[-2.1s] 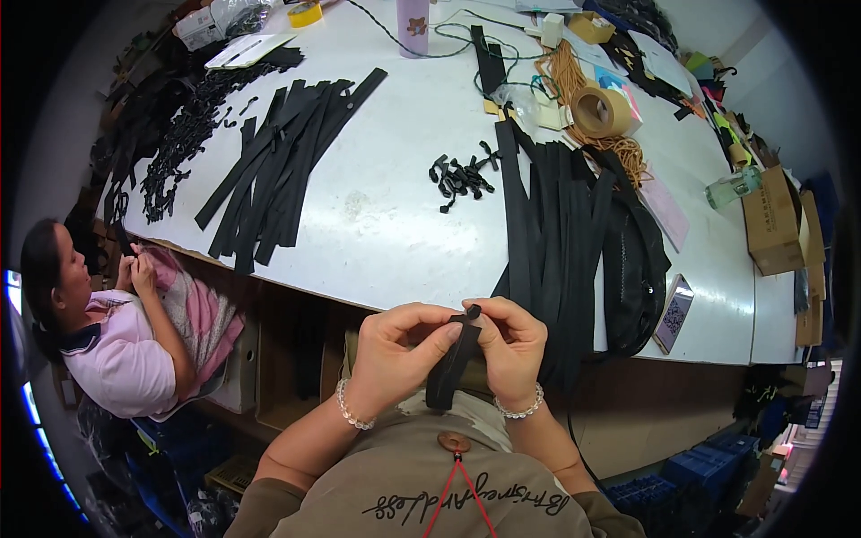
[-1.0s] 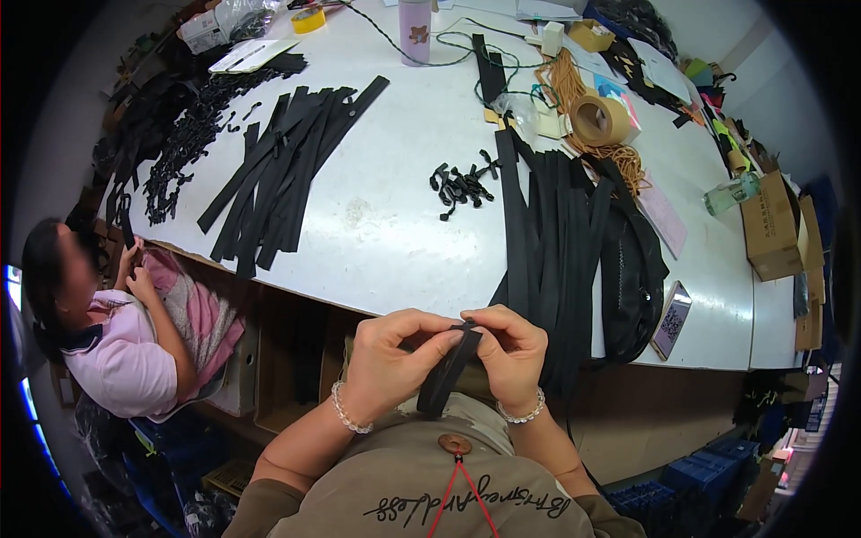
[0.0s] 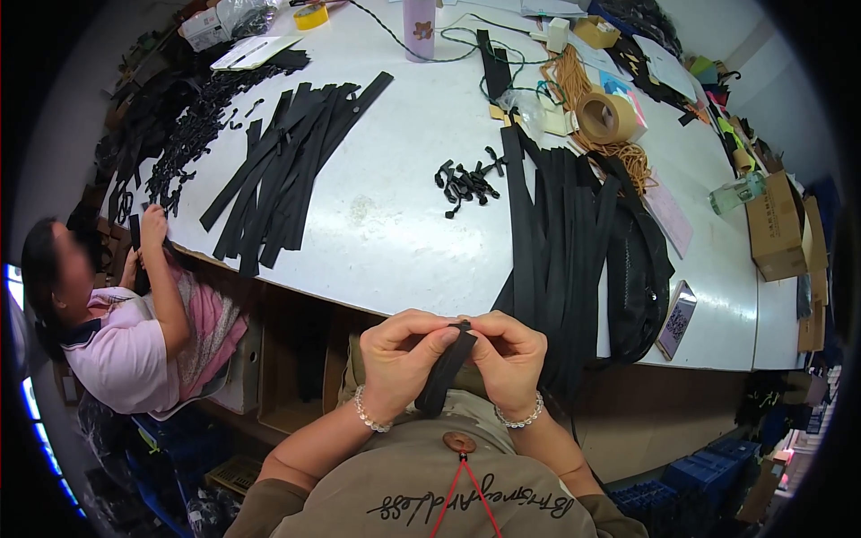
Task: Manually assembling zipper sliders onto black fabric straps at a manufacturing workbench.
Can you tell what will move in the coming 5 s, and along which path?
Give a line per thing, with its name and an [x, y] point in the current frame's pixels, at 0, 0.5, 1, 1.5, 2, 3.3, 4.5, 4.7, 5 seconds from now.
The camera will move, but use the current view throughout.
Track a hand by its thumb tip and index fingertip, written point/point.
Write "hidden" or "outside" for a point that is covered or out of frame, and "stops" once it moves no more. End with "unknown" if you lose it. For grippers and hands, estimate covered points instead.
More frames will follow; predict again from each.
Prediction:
black zipper slider with pull tab: [463, 325] [434, 298] [450, 316] [444, 310] [451, 320] [453, 322] [441, 306] stops
left hand: [453, 333]/[454, 323] [444, 317]/[443, 297] [442, 314]/[454, 308] [439, 315]/[446, 304] [447, 331]/[446, 322] [450, 341]/[450, 331] [439, 316]/[441, 303] [435, 310]/[441, 296] [434, 310]/[445, 301]
right hand: [467, 338]/[465, 324] [458, 347]/[474, 327] [471, 331]/[463, 352] [462, 329]/[456, 345] [464, 328]/[462, 319] [462, 342]/[466, 327] [463, 327]/[461, 319] [459, 326]/[456, 329] [469, 321]/[470, 339]

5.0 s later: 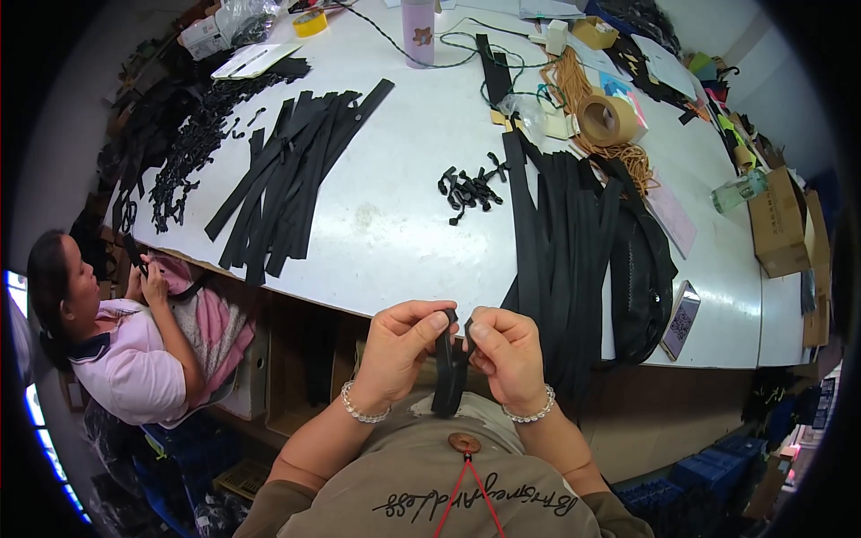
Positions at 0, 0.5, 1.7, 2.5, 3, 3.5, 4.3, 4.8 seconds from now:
black zipper strap: [448, 373] [449, 381] [451, 389] [451, 390] [451, 380] [452, 372] [446, 382] [443, 383]
black zipper slider with pull tab: [449, 315] [455, 326] hidden hidden hidden [471, 313] [469, 331] [465, 331]
left hand: [440, 317]/[451, 308] [445, 327]/[456, 321] [446, 345]/[447, 343] [446, 347]/[449, 345] [450, 352]/[451, 332] [467, 341]/[471, 322] [461, 357]/[455, 340] [457, 352]/[444, 340]
right hand: [474, 327]/[476, 345] [465, 340]/[477, 353] [465, 355]/[474, 361] [465, 352]/[470, 359] [467, 352]/[472, 351] [485, 340]/[490, 336] [479, 347]/[479, 346] [474, 346]/[475, 345]

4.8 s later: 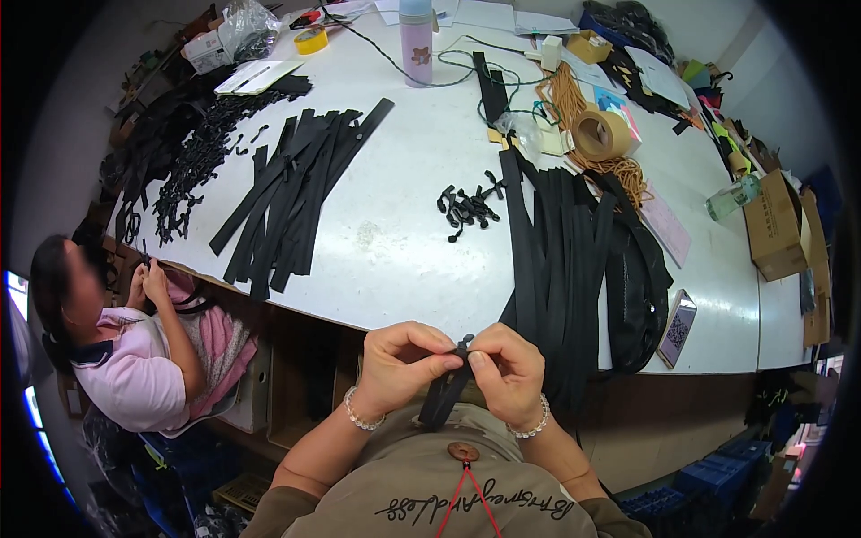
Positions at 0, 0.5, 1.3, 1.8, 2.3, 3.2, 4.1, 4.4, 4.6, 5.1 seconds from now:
black zipper strap: [444, 394] [442, 399] [444, 402] [444, 401] [445, 400] [446, 415] [431, 401] [439, 404] stops
black zipper slider with pull tab: [464, 344] [462, 342] [466, 341] [465, 337] hidden hidden hidden [452, 345] [456, 344] [452, 374]
left hand: [457, 364]/[445, 353] [453, 366]/[451, 355] [458, 362]/[447, 356] [454, 364]/[461, 345] [449, 356]/[456, 352] [451, 375]/[454, 370] [438, 352]/[443, 350] [444, 360]/[447, 357] [447, 359]/[451, 356] [446, 384]/[440, 370]
right hand: [473, 358]/[474, 357] [464, 363]/[468, 344] [465, 358]/[474, 345] [464, 362]/[471, 350] [467, 362]/[465, 365] [465, 364]/[469, 370] [454, 358]/[459, 368] [457, 355]/[461, 367] [457, 351]/[459, 362] [463, 380]/[463, 372]

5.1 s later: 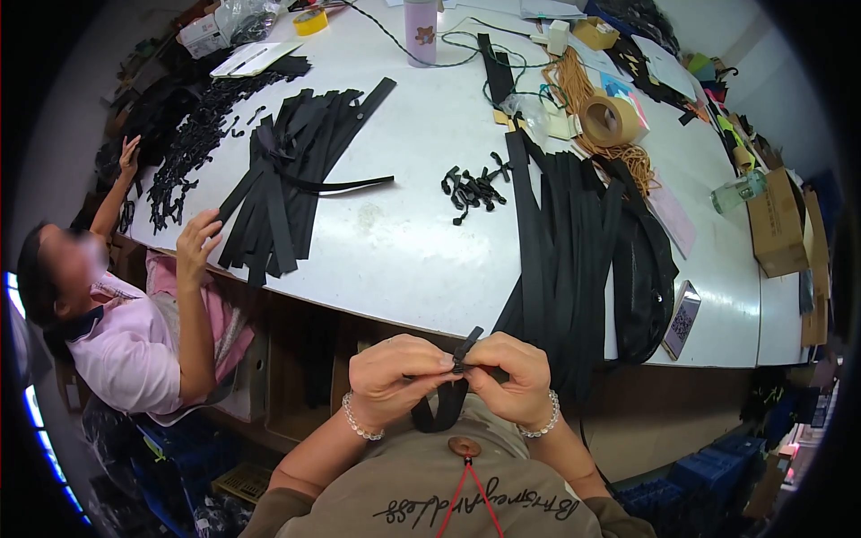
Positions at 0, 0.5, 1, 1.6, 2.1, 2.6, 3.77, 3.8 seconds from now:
black zipper strap: [447, 399] [445, 402] [448, 405] [453, 385] [449, 390] [454, 391] [452, 351] [452, 353]
black zipper slider with pull tab: [459, 363] [458, 361] hidden hidden hidden hidden [463, 283] [465, 281]
left hand: [453, 374]/[447, 360] [452, 372]/[445, 362] [452, 368]/[453, 357] [439, 339]/[443, 328] [440, 340]/[445, 332] [446, 349]/[448, 346] [453, 318]/[453, 311] [453, 317]/[452, 309]
right hand: [470, 369]/[470, 362] [473, 366]/[474, 360] [470, 365]/[472, 369] [460, 331]/[459, 341] [458, 348]/[466, 359] [457, 348]/[463, 358] [461, 337]/[464, 287] [462, 333]/[469, 282]

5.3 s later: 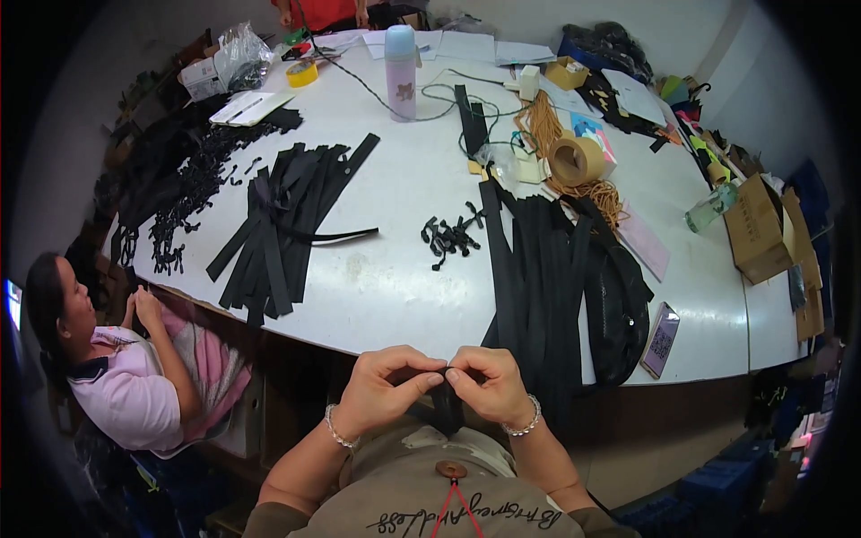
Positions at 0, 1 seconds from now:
left hand: [437, 381]/[442, 369] [426, 390]/[424, 382]

